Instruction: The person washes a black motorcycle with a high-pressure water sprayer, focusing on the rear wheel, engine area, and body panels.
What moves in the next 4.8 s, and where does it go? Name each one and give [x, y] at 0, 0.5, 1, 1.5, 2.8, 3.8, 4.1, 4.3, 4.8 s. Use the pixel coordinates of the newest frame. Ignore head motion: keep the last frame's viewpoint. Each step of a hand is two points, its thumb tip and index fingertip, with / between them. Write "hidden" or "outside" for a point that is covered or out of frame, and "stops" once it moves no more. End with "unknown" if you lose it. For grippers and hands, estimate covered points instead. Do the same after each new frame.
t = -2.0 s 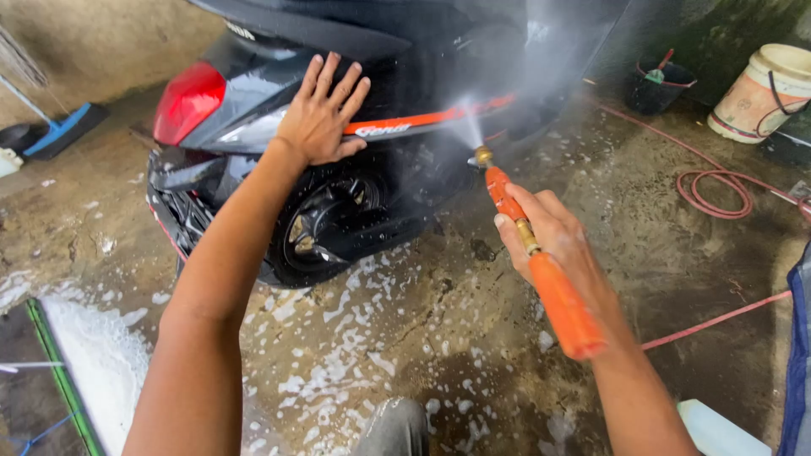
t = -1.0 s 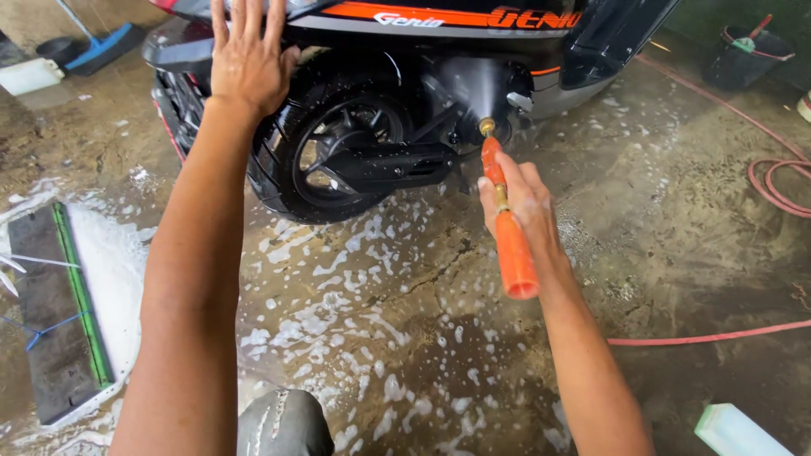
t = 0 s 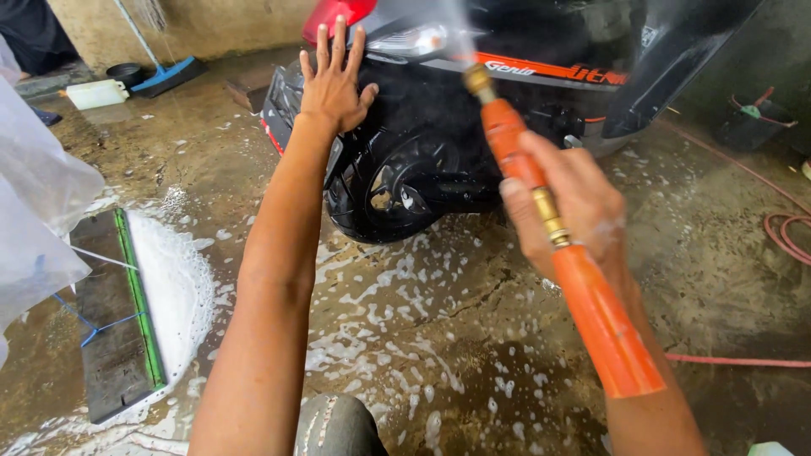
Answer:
orange spray gun with red hose: [555, 228] [560, 243] [562, 221] [591, 232] [472, 227] [536, 274] [571, 242] [568, 258] [634, 220]
left hand: [376, 88]/[358, 25] [342, 47]/[330, 22] [314, 88]/[293, 68] [290, 117]/[290, 115] [285, 101]/[301, 105] [294, 126]/[315, 141] [296, 100]/[304, 115] [316, 79]/[284, 75] [351, 70]/[318, 64]
right hand: [504, 188]/[521, 139] [505, 198]/[516, 152] [505, 185]/[511, 142] [525, 201]/[527, 156] [404, 218]/[405, 176] [473, 260]/[466, 218] [526, 207]/[536, 168] [514, 231]/[515, 191] [591, 190]/[583, 164]

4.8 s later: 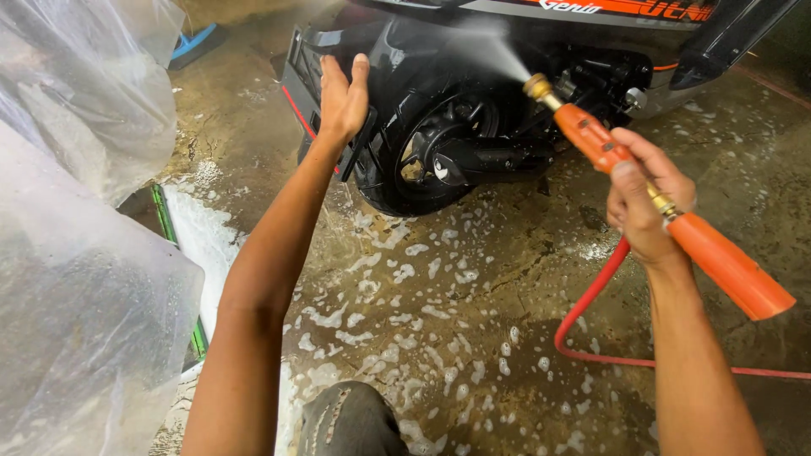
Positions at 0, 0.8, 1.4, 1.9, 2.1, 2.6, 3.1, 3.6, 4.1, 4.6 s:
orange spray gun with red hose: [659, 203] [631, 148] [625, 136] [615, 127] [609, 134] [590, 134] [633, 123] [633, 121] [686, 113] [668, 140]
left hand: [361, 56]/[332, 53] [345, 58]/[297, 6] [391, 72]/[364, 10] [392, 76]/[365, 21] [400, 77]/[373, 22] [407, 74]/[381, 21] [403, 77]/[376, 23] [398, 75]/[371, 23] [388, 69]/[375, 35] [398, 84]/[378, 55]
right hand: [609, 170]/[603, 142] [609, 124]/[589, 103] [626, 115]/[597, 105] [612, 109]/[582, 104] [601, 118]/[572, 114] [582, 118]/[555, 112] [636, 104]/[604, 97] [636, 101]/[602, 94] [644, 100]/[625, 83] [627, 129]/[622, 107]

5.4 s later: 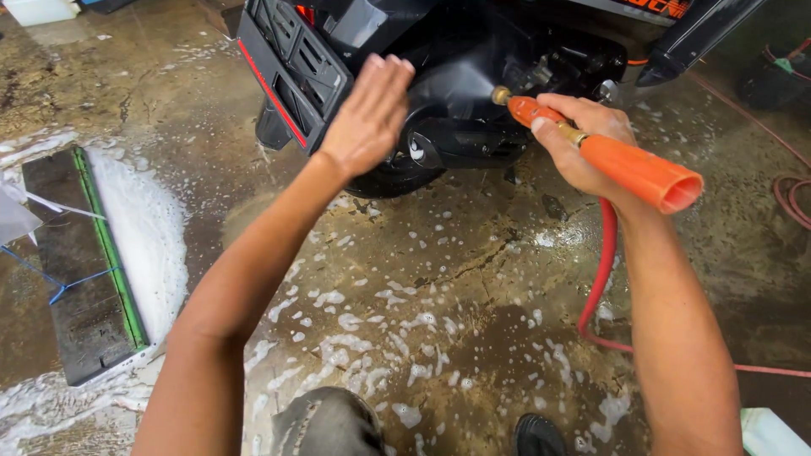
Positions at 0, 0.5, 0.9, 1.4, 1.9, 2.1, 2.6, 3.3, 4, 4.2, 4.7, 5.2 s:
orange spray gun with red hose: [577, 138] [582, 160] [621, 155] [494, 210] [461, 206] [454, 171] [444, 113] [492, 193] [573, 174] [584, 145] [566, 133] [526, 158]
black motorcycle rear wheel: [424, 120] [424, 120] [424, 120] [424, 120] [424, 120] [424, 120] [424, 120] [415, 129] [420, 116] [415, 106] [403, 91] [400, 106]
left hand: [393, 118]/[401, 95] [420, 121]/[410, 90] [428, 105]/[426, 108] [399, 95]/[410, 113] [388, 113]/[399, 120] [386, 116]/[393, 121] [380, 122]/[398, 131] [371, 146]/[371, 140] [368, 133]/[357, 107] [362, 125]/[349, 87] [357, 95]/[336, 54] [411, 83]/[390, 37]
right hand: [538, 125]/[541, 96] [540, 146]/[541, 115] [578, 152]/[576, 126] [459, 215]/[458, 177] [431, 202]/[428, 178] [423, 166]/[420, 151] [407, 134]/[419, 121] [459, 193]/[459, 177] [530, 165]/[534, 139] [549, 132]/[552, 114] [524, 127]/[522, 111] [483, 133]/[493, 94]

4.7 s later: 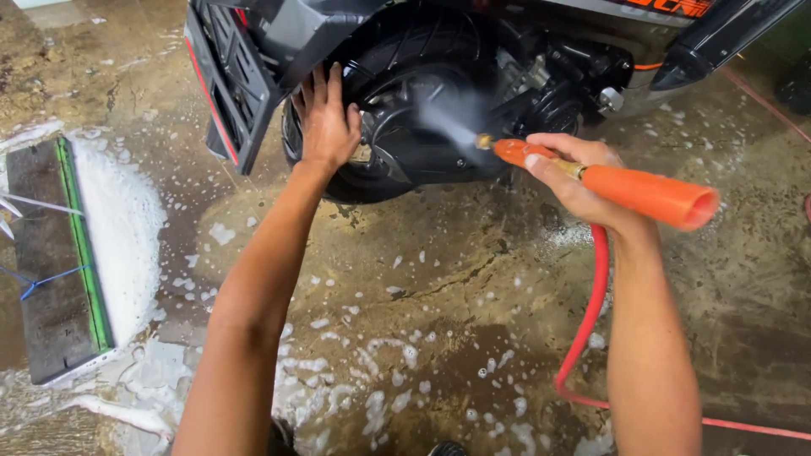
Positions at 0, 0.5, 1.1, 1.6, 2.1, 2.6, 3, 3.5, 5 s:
orange spray gun with red hose: [578, 172] [524, 210] [514, 152] [522, 171] [515, 165] [525, 169] [534, 170] [564, 179] [559, 175]
black motorcycle rear wheel: [395, 114] [406, 128] [408, 119] [399, 111] [395, 108] [394, 112] [399, 102] [402, 106] [411, 109]
left hand: [354, 107]/[332, 63] [414, 95]/[394, 45] [372, 122]/[351, 97] [375, 100]/[368, 43] [388, 87]/[393, 16] [342, 112]/[363, 56] [357, 83]/[412, 42] [387, 71]/[436, 43] [381, 79]/[424, 33]
right hand: [530, 163]/[530, 141] [476, 177]/[492, 130] [469, 128]/[492, 90] [489, 136]/[516, 103] [485, 137]/[509, 104] [491, 137]/[518, 105] [499, 138]/[522, 104] [524, 145]/[544, 111] [543, 144]/[570, 116]

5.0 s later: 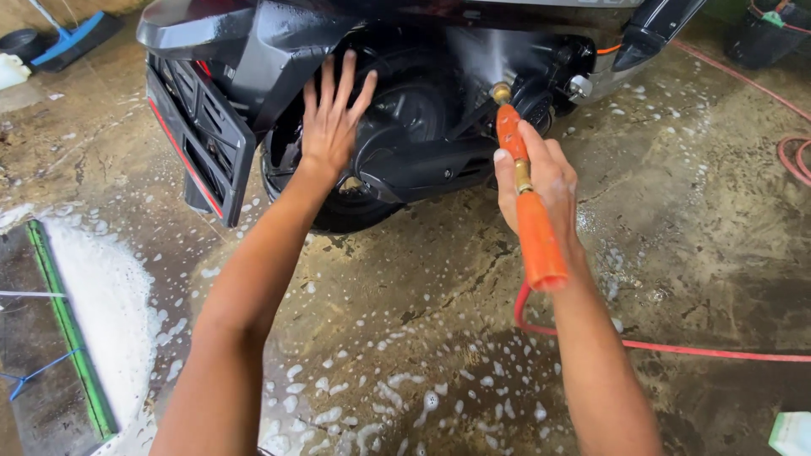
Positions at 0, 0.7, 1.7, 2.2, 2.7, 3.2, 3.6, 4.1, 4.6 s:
orange spray gun with red hose: [523, 181] [524, 171] [514, 162] [550, 157] [572, 190] [494, 208] [503, 191] [500, 182] [524, 167]
black motorcycle rear wheel: [375, 139] [363, 144] stops
left hand: [340, 118]/[372, 69] [315, 167]/[309, 131] [426, 163]/[411, 138] [425, 164]/[412, 139] [425, 160]/[407, 141] stops
right hand: [502, 155]/[522, 124] [513, 146]/[541, 114] [503, 136]/[522, 104] [526, 139]/[537, 114] [555, 171]/[573, 148] [486, 190]/[494, 182] [486, 176]/[497, 172] [489, 164]/[506, 132] [517, 148]/[542, 115]

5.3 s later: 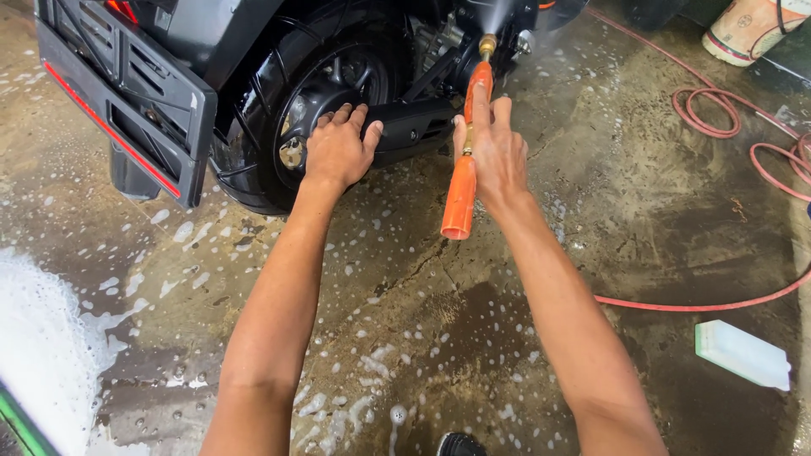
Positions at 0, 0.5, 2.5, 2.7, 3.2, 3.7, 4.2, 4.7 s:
orange spray gun with red hose: [469, 141] [447, 143] [446, 197] [468, 171] [519, 146] [508, 160] [525, 147] [514, 155]
left hand: [377, 125]/[362, 105] [352, 102]/[333, 68] outside [275, 1]/outside [329, 112]/[336, 67] [336, 112]/[325, 98] [336, 121]/[327, 101] [340, 124]/[334, 110]
right hand: [462, 120]/[486, 80] [434, 123]/[454, 80] [405, 174]/[405, 112] [431, 148]/[437, 89] [494, 130]/[504, 95] [472, 157]/[476, 126] [508, 134]/[517, 108] [502, 132]/[521, 99]

